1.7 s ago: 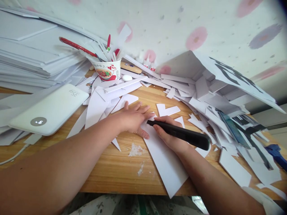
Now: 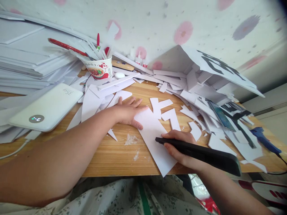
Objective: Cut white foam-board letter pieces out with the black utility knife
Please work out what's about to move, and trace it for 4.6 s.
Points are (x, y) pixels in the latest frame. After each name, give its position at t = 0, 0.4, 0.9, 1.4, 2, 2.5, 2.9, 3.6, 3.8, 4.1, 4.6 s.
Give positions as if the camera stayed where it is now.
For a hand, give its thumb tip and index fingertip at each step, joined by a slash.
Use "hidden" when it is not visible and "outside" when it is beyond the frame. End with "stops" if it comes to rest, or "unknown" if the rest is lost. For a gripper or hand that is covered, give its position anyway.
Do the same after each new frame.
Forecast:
black utility knife: (196, 152) (235, 155) (241, 182) (214, 137) (205, 150) (204, 156) (203, 160) (208, 164) (211, 165) (214, 162) (209, 156)
T-shaped white foam-board piece: (158, 106) (158, 106) (148, 105) (127, 107) (127, 115) stops
left hand: (142, 130)/(147, 107) (142, 128)/(146, 107) (140, 116)/(141, 109) (142, 132)/(133, 131) (156, 150)/(165, 138) (157, 161)/(164, 138) (158, 160)/(164, 137) (160, 161)/(163, 138) stops
right hand: (165, 143)/(162, 140) (200, 140)/(200, 137) (200, 164)/(195, 159) (188, 126)/(186, 122) (178, 136)/(176, 132) (175, 138)/(174, 136) (176, 141)/(175, 138) (180, 145)/(178, 142) (180, 145)/(179, 143) (182, 143)/(181, 139) (178, 138)/(177, 134)

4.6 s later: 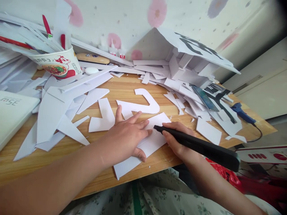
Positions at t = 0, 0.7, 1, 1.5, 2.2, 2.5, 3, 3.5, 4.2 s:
black utility knife: (196, 145) (202, 149) (201, 144) (181, 164) (164, 183) (170, 187) (206, 153) (270, 154) (205, 136)
rectangular white foam-board piece: (143, 144) (143, 144) (143, 144) (142, 143) (138, 144) (138, 144) (154, 134) (174, 124) hidden
left hand: (148, 163)/(152, 134) (152, 163)/(151, 134) (150, 162)/(152, 134) (115, 158)/(139, 130) (116, 157)/(140, 131) (116, 157)/(140, 130) (121, 154)/(143, 125) (123, 121)/(150, 122) unknown
right hand: (164, 131)/(162, 127) (166, 136)/(164, 134) (167, 136)/(165, 133) (142, 149)/(141, 143) (129, 158)/(127, 156) (132, 162)/(130, 163) (165, 145)/(163, 140) (212, 128)/(207, 119) (239, 84)/(241, 71)

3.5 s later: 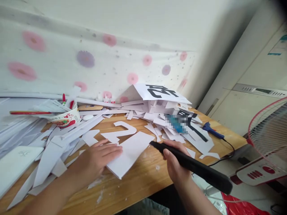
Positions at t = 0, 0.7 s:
black utility knife: (191, 164) (157, 158)
rectangular white foam-board piece: (130, 152) (115, 108)
left hand: (104, 156)/(124, 154) (86, 114)/(86, 100)
right hand: (161, 151)/(159, 145) (167, 121)/(166, 115)

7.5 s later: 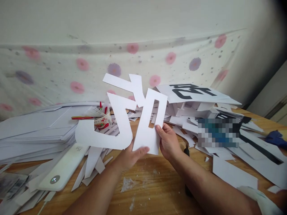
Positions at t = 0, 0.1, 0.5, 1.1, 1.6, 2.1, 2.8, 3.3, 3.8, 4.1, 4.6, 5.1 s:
rectangular white foam-board piece: (150, 124) (149, 124) (151, 125) (152, 126) (153, 126) (150, 127) (159, 124) (156, 128) (154, 127) (160, 130) (162, 134) (146, 125)
T-shaped white foam-board piece: (130, 85) (134, 86) (146, 83) (156, 85) (154, 88) (143, 90) (160, 88) (160, 93) (153, 90) (166, 93) (175, 97) (166, 97)
hooked Z-shaped white foam-board piece: (122, 128) (123, 126) (129, 124) (136, 127) (137, 127) (130, 124) (143, 130) (141, 125) (132, 120) (141, 123) (146, 127) (153, 139)
left hand: (149, 149)/(149, 134) (145, 141)/(145, 132) (144, 142)/(146, 135) (146, 142)/(147, 133) (149, 143)/(150, 132) (147, 141)/(147, 135) (152, 145)/(151, 150) (149, 139)/(150, 141) (144, 137)/(145, 131) (150, 141)/(152, 134) (151, 143)/(153, 135) (139, 139)/(143, 127)
right hand: (157, 124)/(157, 125) (156, 125)/(160, 120) (155, 131)/(151, 132) (155, 133)/(153, 134) (156, 133)/(154, 132) (159, 128)/(158, 130) (144, 139)/(144, 140) (150, 139)/(154, 143) (160, 125)/(158, 124) (163, 123)/(161, 112) (164, 122)/(163, 126) (159, 125)/(159, 123)

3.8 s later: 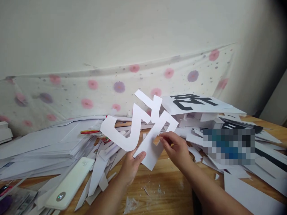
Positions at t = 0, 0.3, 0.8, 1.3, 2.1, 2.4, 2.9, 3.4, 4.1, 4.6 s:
rectangular white foam-board piece: (156, 140) (161, 143) (163, 147) (148, 139) (153, 141) (142, 132) (141, 132) (138, 130) (132, 130) (131, 134)
T-shaped white foam-board piece: (152, 105) (165, 107) (173, 110) (165, 111) (180, 116) (164, 115) (163, 114) (163, 110) (148, 104) (141, 104)
hooked Z-shaped white foam-board piece: (134, 134) (143, 136) (148, 140) (155, 153) (158, 159) (151, 149) (150, 150) (148, 148) (149, 135) (152, 131)
left hand: (146, 150)/(147, 144) (152, 155)/(154, 147) (153, 157)/(155, 149) (142, 153)/(144, 140) (148, 158)/(154, 146) (136, 150)/(143, 139) (137, 150)/(142, 139) (137, 149)/(141, 139) (138, 150)/(136, 133) (126, 139)/(127, 136)
right hand: (161, 138)/(159, 137) (163, 136)/(161, 125) (165, 135)/(164, 139) (161, 138)/(160, 136) (166, 137)/(163, 140) (162, 137)/(160, 137) (153, 154)/(152, 156) unknown

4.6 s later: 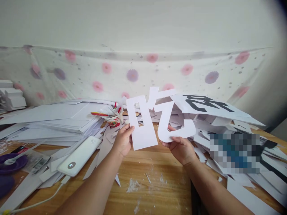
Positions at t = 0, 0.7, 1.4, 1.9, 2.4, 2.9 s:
rectangular white foam-board piece: (141, 123) (143, 123) (140, 138) (137, 138) (136, 138) (136, 141)
T-shaped white foam-board piece: (157, 95) (158, 95) (146, 105) (143, 103) stops
hooked Z-shaped white foam-board piece: (164, 124) (166, 125) (162, 130) (161, 129) (162, 127) (161, 130)
left hand: (137, 126)/(136, 124) (140, 129)/(139, 127) (119, 121)/(124, 118) (114, 120)/(121, 119) (108, 119)/(122, 117) (107, 120)/(121, 119)
right hand: (171, 137)/(166, 127) (166, 135)/(163, 134) (165, 137)/(162, 138) (165, 138)/(162, 140) (166, 138)/(163, 138) (166, 147)/(161, 145)

